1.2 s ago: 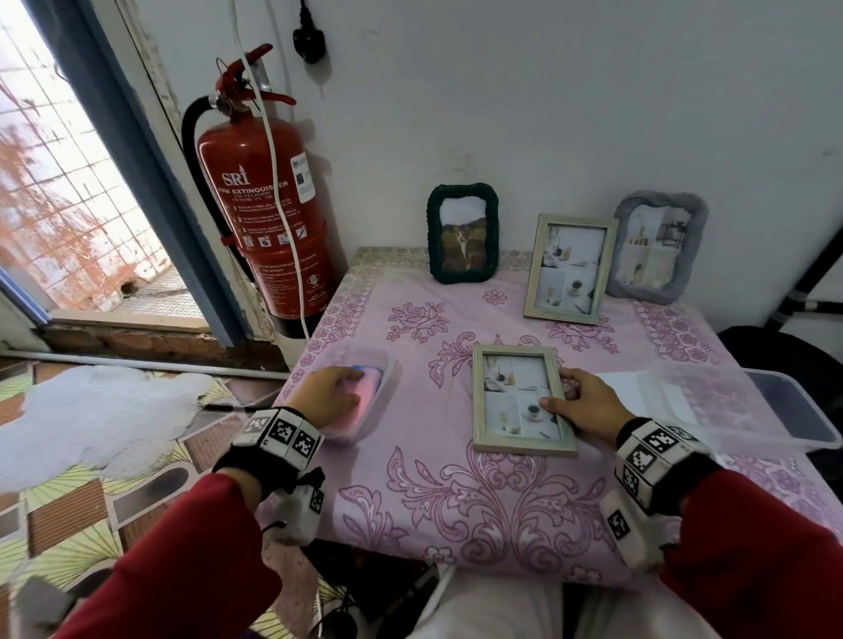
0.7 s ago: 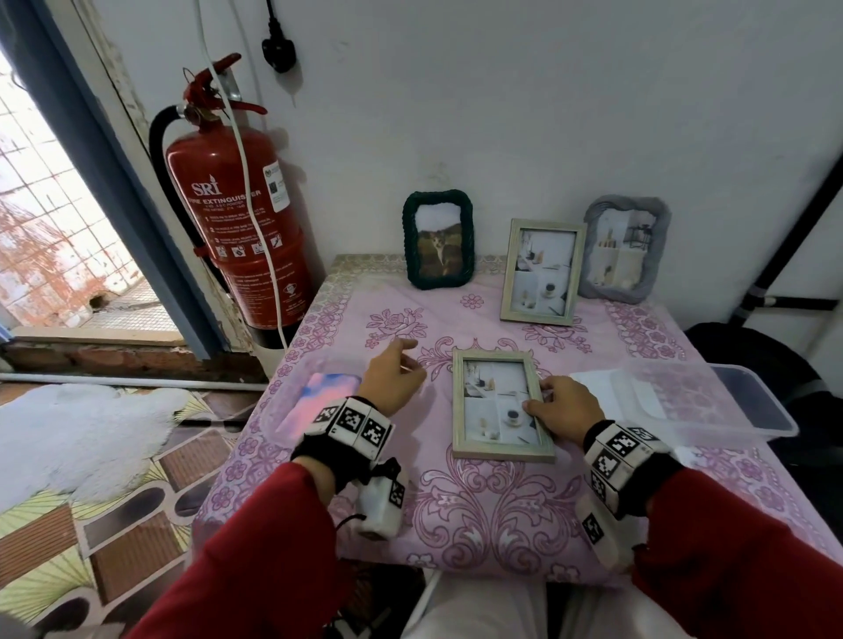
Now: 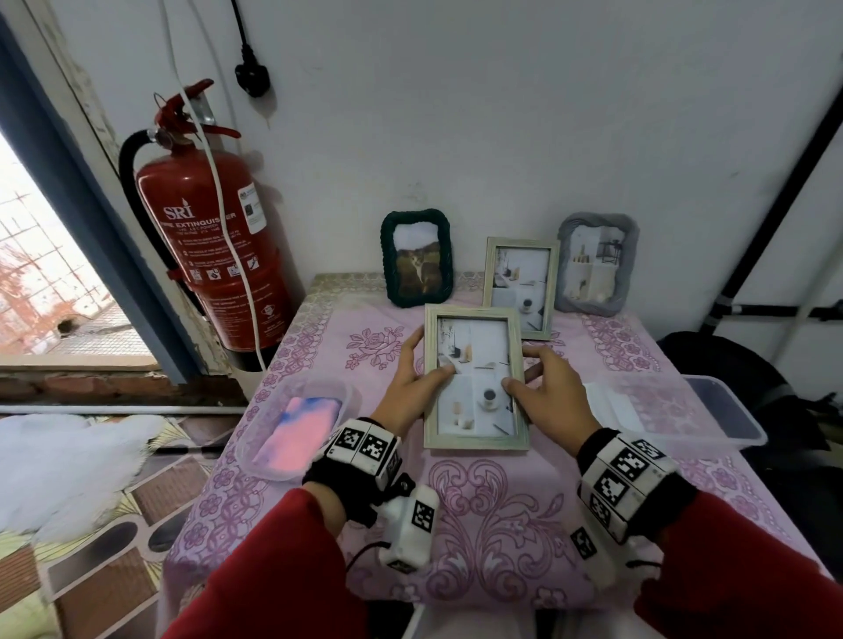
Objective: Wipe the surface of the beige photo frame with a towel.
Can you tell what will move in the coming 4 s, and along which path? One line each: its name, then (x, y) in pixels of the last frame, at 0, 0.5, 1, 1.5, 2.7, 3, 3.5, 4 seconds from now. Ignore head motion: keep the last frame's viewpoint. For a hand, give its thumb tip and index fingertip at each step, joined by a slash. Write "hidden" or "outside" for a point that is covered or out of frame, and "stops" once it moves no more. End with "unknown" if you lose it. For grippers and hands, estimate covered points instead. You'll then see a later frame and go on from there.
beige photo frame: (474, 377) (419, 321) (366, 293) (352, 292) (357, 301) stops
left hand: (449, 365)/(427, 327) (380, 291)/(375, 276) (333, 260)/(328, 250) (324, 265)/(320, 253) (330, 285)/(308, 267) (317, 276)/(296, 259) (392, 289)/(400, 271) (510, 379)/(519, 371)
right hand: (505, 375)/(517, 348) (447, 319)/(461, 291) (392, 292)/(399, 267) (379, 293)/(383, 269) (387, 303)/(397, 281) (396, 292)/(404, 273) (473, 299)/(464, 286) (604, 360)/(597, 350)

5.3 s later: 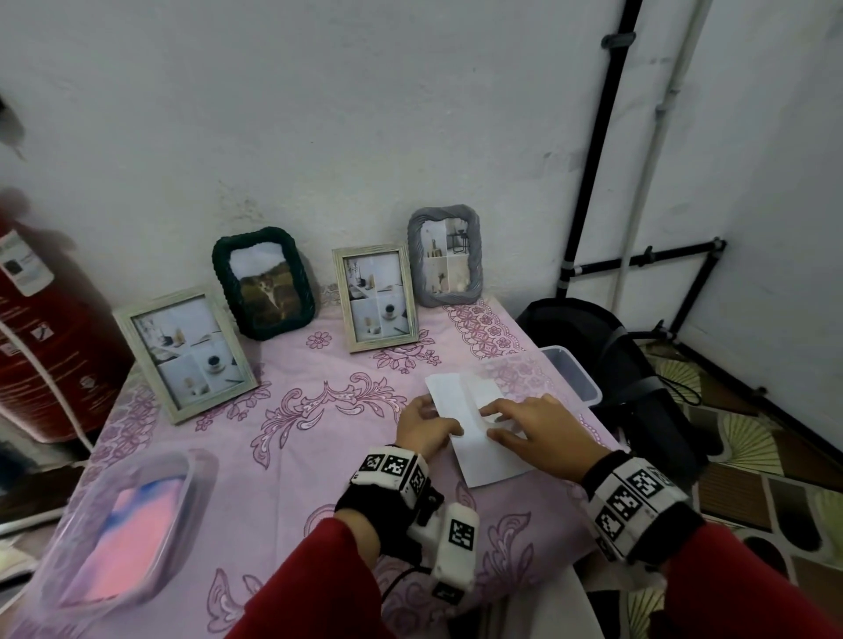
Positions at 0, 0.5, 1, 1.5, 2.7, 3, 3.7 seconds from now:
stack of white paper sheets: (477, 426) (474, 427) (429, 417) (403, 363) (507, 363) (482, 368) (465, 369)
clear plastic container: (537, 385) (536, 386) (531, 384) (528, 389) (513, 403) (490, 406) (474, 409)
left hand: (456, 432)/(444, 402) (450, 441)/(436, 404) (394, 422)/(391, 387) (371, 377)/(361, 329) (476, 401)/(475, 347) (454, 401)/(446, 350) (436, 399)/(423, 356)
right hand: (487, 426)/(478, 408) (487, 425)/(478, 409) (480, 424)/(480, 416) (460, 352)/(462, 332) (536, 365)/(538, 341) (521, 372)/(516, 344) (508, 376)/(499, 354)

